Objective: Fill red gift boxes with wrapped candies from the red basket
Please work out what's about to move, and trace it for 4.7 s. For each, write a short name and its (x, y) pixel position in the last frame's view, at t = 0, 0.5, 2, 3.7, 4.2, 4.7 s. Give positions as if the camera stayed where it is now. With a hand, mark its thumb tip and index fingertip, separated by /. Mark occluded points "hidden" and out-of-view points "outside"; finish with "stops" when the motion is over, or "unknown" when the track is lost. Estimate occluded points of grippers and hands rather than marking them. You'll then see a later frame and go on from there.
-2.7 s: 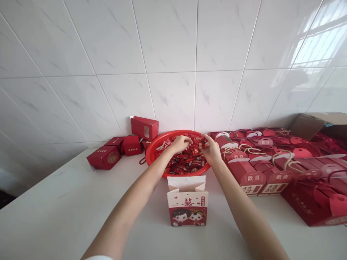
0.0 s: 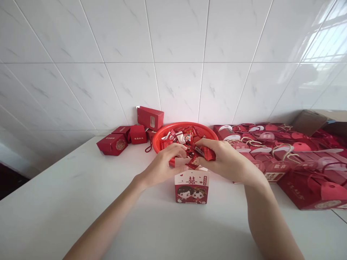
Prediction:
red and white gift box with cartoon couple: (191, 185) (192, 185) (192, 187) hidden (192, 186) (184, 174)
handful of red wrapped candies: (200, 154) (201, 154) (188, 158) hidden hidden hidden
left hand: (189, 168)/(189, 158) (189, 173)/(191, 161) (191, 173)/(187, 170) unknown
right hand: (199, 158)/(192, 152) (201, 160)/(194, 160) (183, 164)/(180, 160) (189, 164)/(184, 165) (209, 153)/(212, 157) (194, 160)/(194, 154)

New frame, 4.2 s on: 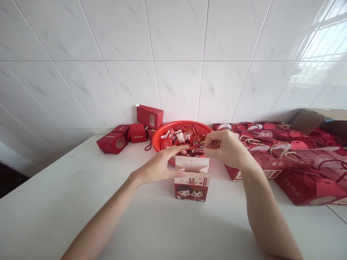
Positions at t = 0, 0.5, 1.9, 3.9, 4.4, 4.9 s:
red and white gift box with cartoon couple: (191, 183) (184, 171) (193, 169) hidden hidden hidden
red gift box with round emblem and rounded flaps: (112, 143) (112, 143) (112, 143) (112, 143) (127, 143) (142, 142)
left hand: (187, 174)/(190, 150) (178, 148)/(177, 146) (180, 148)/(183, 149) (156, 139)/(157, 136) unknown
right hand: (207, 150)/(210, 154) (193, 157)/(193, 152) (196, 147)/(203, 150) (249, 156)/(247, 156) (223, 170)/(222, 174) (206, 170)/(203, 159)

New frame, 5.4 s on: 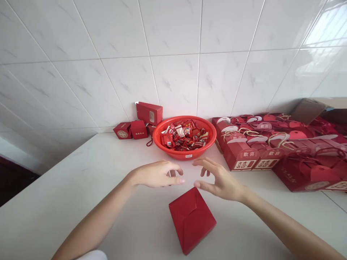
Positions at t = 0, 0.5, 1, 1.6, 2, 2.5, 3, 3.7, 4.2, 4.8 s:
red gift box with round emblem and rounded flaps: (192, 219) (199, 180) (194, 170) (190, 175) (191, 173) (190, 177) (191, 174) (195, 177) (193, 187) (190, 178)
left hand: (186, 181)/(182, 178) (184, 162)/(189, 156) (190, 169)/(188, 150) (189, 172)/(189, 168) (190, 177)/(190, 166) (175, 185)/(190, 163) (175, 172)/(186, 160) (172, 177)/(194, 180) (174, 183)/(186, 158) (179, 185)/(181, 166)
right hand: (195, 188)/(190, 167) (208, 169)/(195, 163) (206, 163)/(190, 177) (205, 170)/(205, 160) (185, 192)/(190, 165) (205, 187)/(196, 166) (205, 165)/(203, 161) (207, 172)/(204, 178) (207, 198)/(196, 171) (205, 178)/(199, 157)

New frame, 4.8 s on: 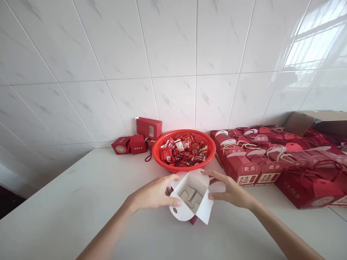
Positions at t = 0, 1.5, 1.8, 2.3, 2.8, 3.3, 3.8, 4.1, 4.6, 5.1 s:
handful of red wrapped candies: hidden hidden hidden hidden hidden (195, 142) (191, 144) (199, 144) stops
left hand: (181, 206)/(183, 184) (180, 168)/(185, 154) (183, 175)/(188, 157) (185, 157)/(188, 156) (187, 148)/(190, 145) (186, 146)/(189, 136) (191, 144)/(190, 139) (185, 142)/(185, 137) (188, 163)/(191, 160) (189, 147)/(191, 144)
right hand: (208, 197)/(201, 173) (192, 145)/(192, 146) (187, 145)/(189, 146) (192, 144)/(192, 145) (188, 146)/(192, 144) (191, 142)/(194, 140) (189, 144)/(191, 143) (196, 138)/(199, 139) (199, 138)/(202, 138) (199, 139)/(200, 138)

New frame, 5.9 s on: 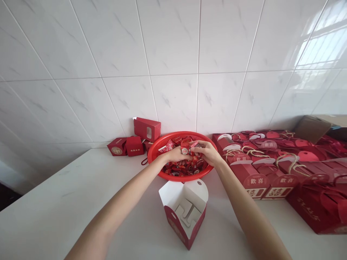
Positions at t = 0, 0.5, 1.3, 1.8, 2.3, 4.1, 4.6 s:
handful of red wrapped candies: (194, 148) (197, 145) (201, 147) (200, 147) (200, 145) (199, 147) (194, 145)
left hand: (197, 160)/(192, 160) (186, 155)/(185, 156) (192, 167)/(196, 163) (189, 154)/(193, 149) (189, 151)/(192, 145) (181, 162)/(180, 160) (193, 147)/(189, 139)
right hand: (191, 148)/(192, 147) (195, 141)/(199, 145) (201, 139)/(201, 139) (203, 143)/(202, 138) (202, 142)/(201, 139) (200, 139)/(201, 139) (195, 141)/(197, 141)

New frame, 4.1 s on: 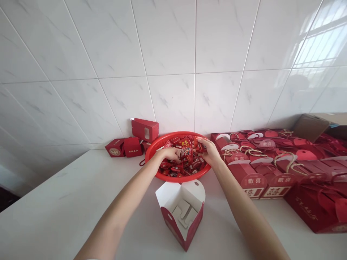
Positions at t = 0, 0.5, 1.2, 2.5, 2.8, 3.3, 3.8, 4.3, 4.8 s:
red gift box with round emblem and rounded flaps: (182, 214) (182, 214) (182, 214) (182, 214) (182, 214) (183, 223) (182, 222) (185, 227) (184, 227)
handful of red wrapped candies: (196, 147) (191, 146) (191, 144) (178, 190) (182, 226) (182, 226) (182, 226) hidden hidden
left hand: (179, 163)/(178, 160) (190, 147)/(186, 139) (189, 138)/(187, 140) (171, 202)/(171, 198) (169, 216)/(169, 197) (166, 218)/(167, 196) (165, 220)/(168, 195) (178, 236)/(183, 214) (177, 223)/(176, 204)
right hand: (197, 139)/(198, 139) (192, 141)/(195, 141) (196, 138)/(199, 139) (182, 190)/(176, 199) (178, 188)/(168, 201) (177, 186)/(167, 190) (199, 227)/(200, 207) (197, 210)/(211, 202) (195, 224)/(197, 213)

